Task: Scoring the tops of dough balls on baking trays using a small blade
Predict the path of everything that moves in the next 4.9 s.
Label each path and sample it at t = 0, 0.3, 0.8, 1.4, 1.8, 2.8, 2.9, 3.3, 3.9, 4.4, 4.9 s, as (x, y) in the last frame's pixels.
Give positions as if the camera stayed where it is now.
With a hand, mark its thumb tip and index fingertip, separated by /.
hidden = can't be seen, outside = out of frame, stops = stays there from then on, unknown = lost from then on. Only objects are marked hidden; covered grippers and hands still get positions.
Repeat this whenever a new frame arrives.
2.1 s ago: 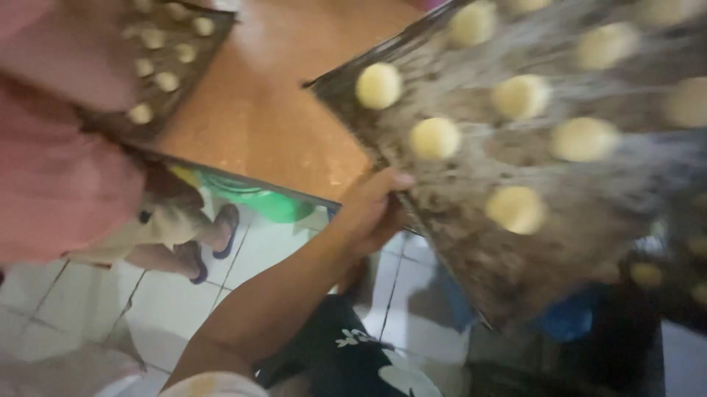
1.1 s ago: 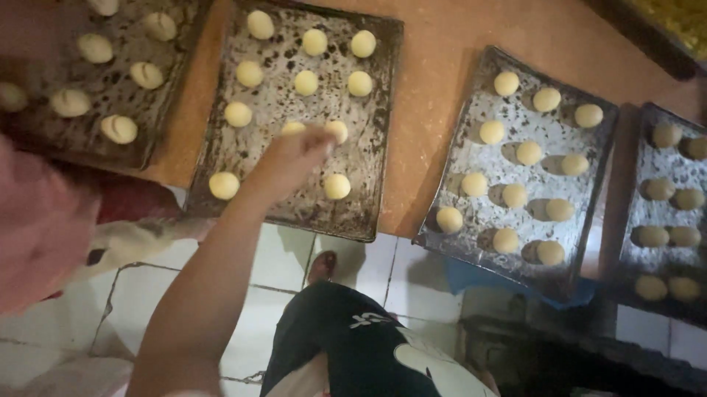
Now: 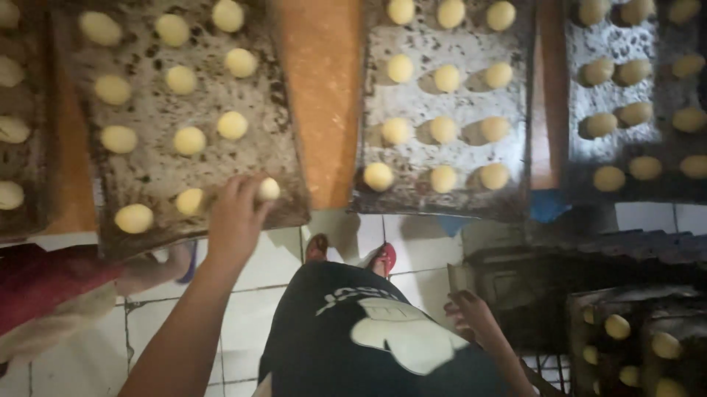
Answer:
small metal blade: (454, 282) (437, 282) (453, 208) (144, 71) (82, 26) (78, 14) (90, 20) (82, 12) (132, 1) (143, 13) (135, 4)
pale dough ball: (99, 38) (99, 38) (99, 38) (99, 38) (98, 35) (102, 30) (106, 28) (102, 26) (114, 27) stops
left hand: (273, 204)/(265, 177) (274, 207)/(246, 163) (300, 339)/(347, 333) (75, 77)/(66, 62) (105, 40)/(81, 39) (96, 31)/(79, 23) (97, 38)/(81, 20) (96, 35)/(75, 19) (112, 33)/(100, 14) (157, 34)/(144, 27) (157, 34)/(147, 26)
right hand: (453, 299)/(449, 298) (453, 301)/(457, 301) (445, 237)/(440, 251) (152, 102)/(153, 59) (119, 51)/(79, 17) (116, 38)/(75, 4) (135, 47)/(97, 16) (123, 35)/(89, 7) (151, 28)/outside (174, 42)/(148, 10) (171, 33)/(141, 1)

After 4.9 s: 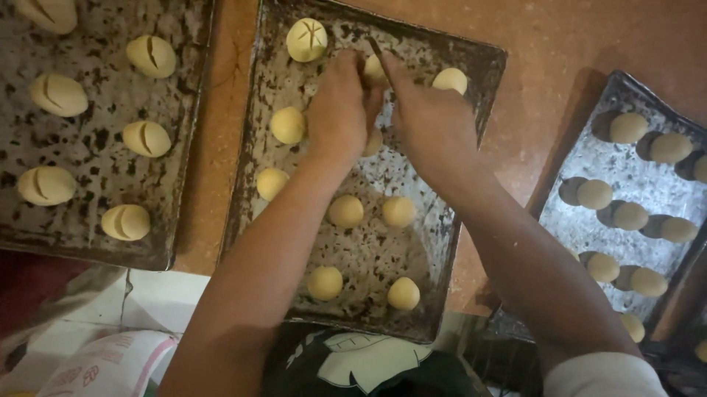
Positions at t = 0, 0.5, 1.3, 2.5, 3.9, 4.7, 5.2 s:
small metal blade: (378, 53) (381, 56) (462, 75) (463, 63) (297, 144) (273, 101) (374, 150)
pale dough ball: (288, 125) (288, 125) (288, 125) (288, 125) (282, 119) (277, 115) (290, 118)
left hand: (375, 86)/(367, 72) (382, 75)/(362, 60) (447, 101)/(440, 82) (451, 87)/(439, 62) (285, 133)/(272, 108) (285, 127)/(263, 114) (361, 171)/(335, 134)
right hand: (405, 105)/(387, 53) (416, 110)/(389, 53) (483, 126)/(471, 80) (474, 116)/(465, 65) (335, 191)/(304, 151) (315, 143)/(286, 102) (398, 199)/(379, 156)

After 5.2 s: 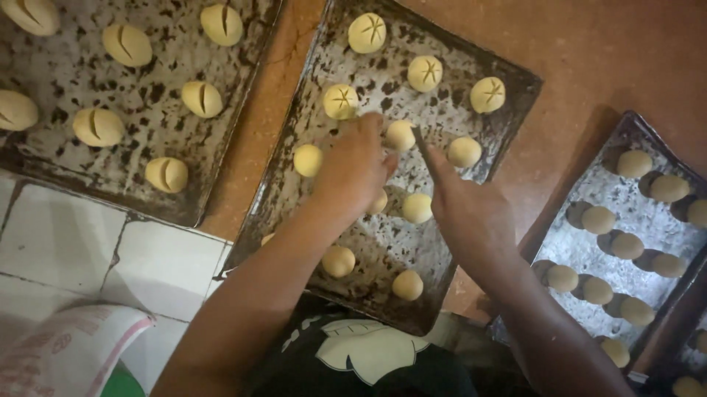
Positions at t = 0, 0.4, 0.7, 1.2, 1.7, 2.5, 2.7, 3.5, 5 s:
small metal blade: (420, 141) (413, 137) (423, 145) (426, 152) (450, 164) (487, 185) (488, 158) (476, 123) (311, 181)
pale dough ball: (464, 152) (464, 152) (464, 152) (464, 152) (464, 152) (469, 146) (464, 146) (460, 136) (461, 144)
left hand: (398, 162)/(380, 125) (405, 147)/(388, 129) (403, 154)/(389, 119) (404, 136)/(394, 115) (401, 144)/(390, 116) (467, 159)/(469, 139) (465, 167)/(454, 140) (462, 153)/(452, 136) (304, 186)/(280, 161)
right hand: (436, 189)/(422, 148) (435, 202)/(424, 155) (440, 196)/(426, 156) (442, 202)/(431, 155) (465, 221)/(451, 169) (497, 235)/(489, 202) (492, 205)/(490, 165) (489, 173)/(481, 136) (356, 227)/(323, 189)

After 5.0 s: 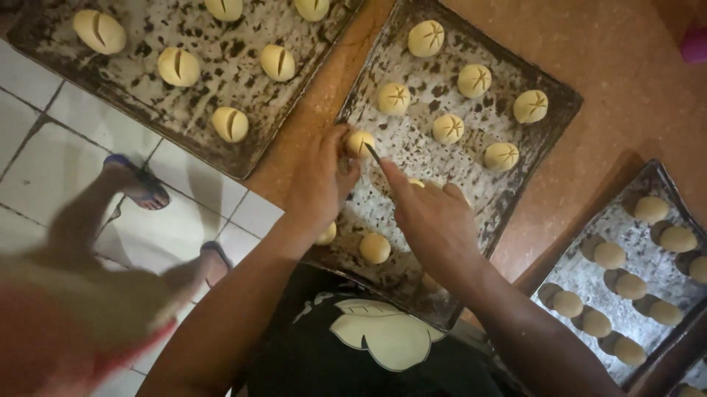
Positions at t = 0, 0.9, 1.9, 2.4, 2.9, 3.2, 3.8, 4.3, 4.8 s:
small metal blade: (374, 156) (361, 123) (436, 219) (418, 180) (426, 183) (468, 225) (482, 210) (484, 215) (498, 231)
left hand: (361, 161)/(345, 133) (365, 146)/(341, 122) (418, 206)/(410, 186) (416, 201)/(402, 185) (420, 196)/(403, 169) (416, 196)/(406, 174) (462, 234)/(450, 216) (468, 226)/(452, 207) (471, 222)/(461, 194)
right hand: (405, 207)/(386, 164) (387, 168)/(371, 130) (459, 269)/(437, 224) (434, 224)/(424, 187) (451, 233)/(433, 190) (483, 282)/(471, 231) (487, 258)/(484, 220) (491, 263)/(487, 222) (502, 276)/(497, 235)

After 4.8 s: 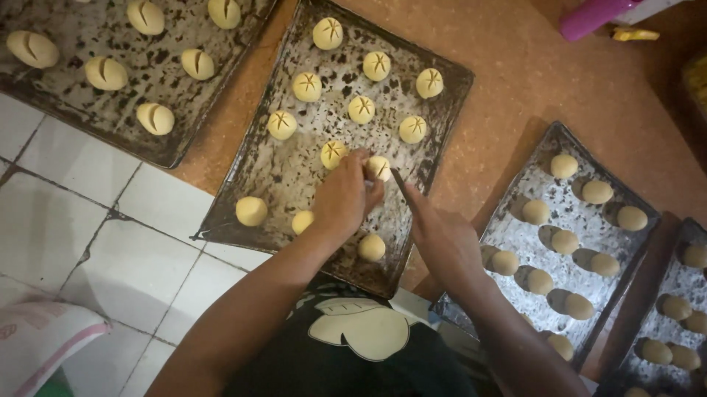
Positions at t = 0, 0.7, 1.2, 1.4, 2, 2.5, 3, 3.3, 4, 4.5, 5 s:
small metal blade: (399, 182) (380, 217) (260, 226) (232, 220) (248, 228) (255, 235) (235, 197) (284, 235) (296, 222) (304, 231) (306, 238)
pale dough ball: (251, 211) (271, 201) (262, 207) (261, 211) (258, 204) (258, 203) (262, 200) (258, 202) stops
left hand: (383, 184)/(370, 159) (297, 205)/(285, 180) (256, 228)/(233, 208) (249, 232)/(230, 210) (241, 225)/(228, 198) (239, 218)/(233, 196) (254, 218)/(240, 197) (253, 219)/(232, 196) (301, 241)/(289, 224) (302, 236)/(287, 207) (302, 232)/(293, 205)
right hand: (410, 223)/(399, 186) (392, 261)/(384, 220) (280, 260)/(257, 218) (257, 264)/(240, 220) (269, 274)/(252, 233) (277, 281)/(261, 239) (254, 237)/(243, 196) (297, 290)/(297, 232) (310, 271)/(297, 225) (316, 279)/(308, 233) (322, 289)/(308, 244)

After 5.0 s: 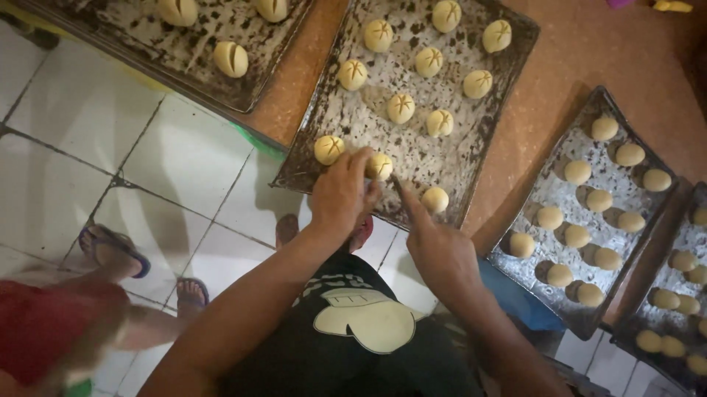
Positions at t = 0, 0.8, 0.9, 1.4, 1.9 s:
small metal blade: (397, 184) (467, 212) (461, 214) (454, 210) (467, 218)
left hand: (374, 184)/(370, 155) (407, 204)/(407, 179) (428, 228)/(424, 197) (431, 224)/(423, 199) (433, 219)/(426, 189)
right hand: (411, 232)/(401, 189) (454, 247)/(458, 215) (458, 256)/(462, 216) (458, 255)/(458, 211) (477, 263)/(473, 222)

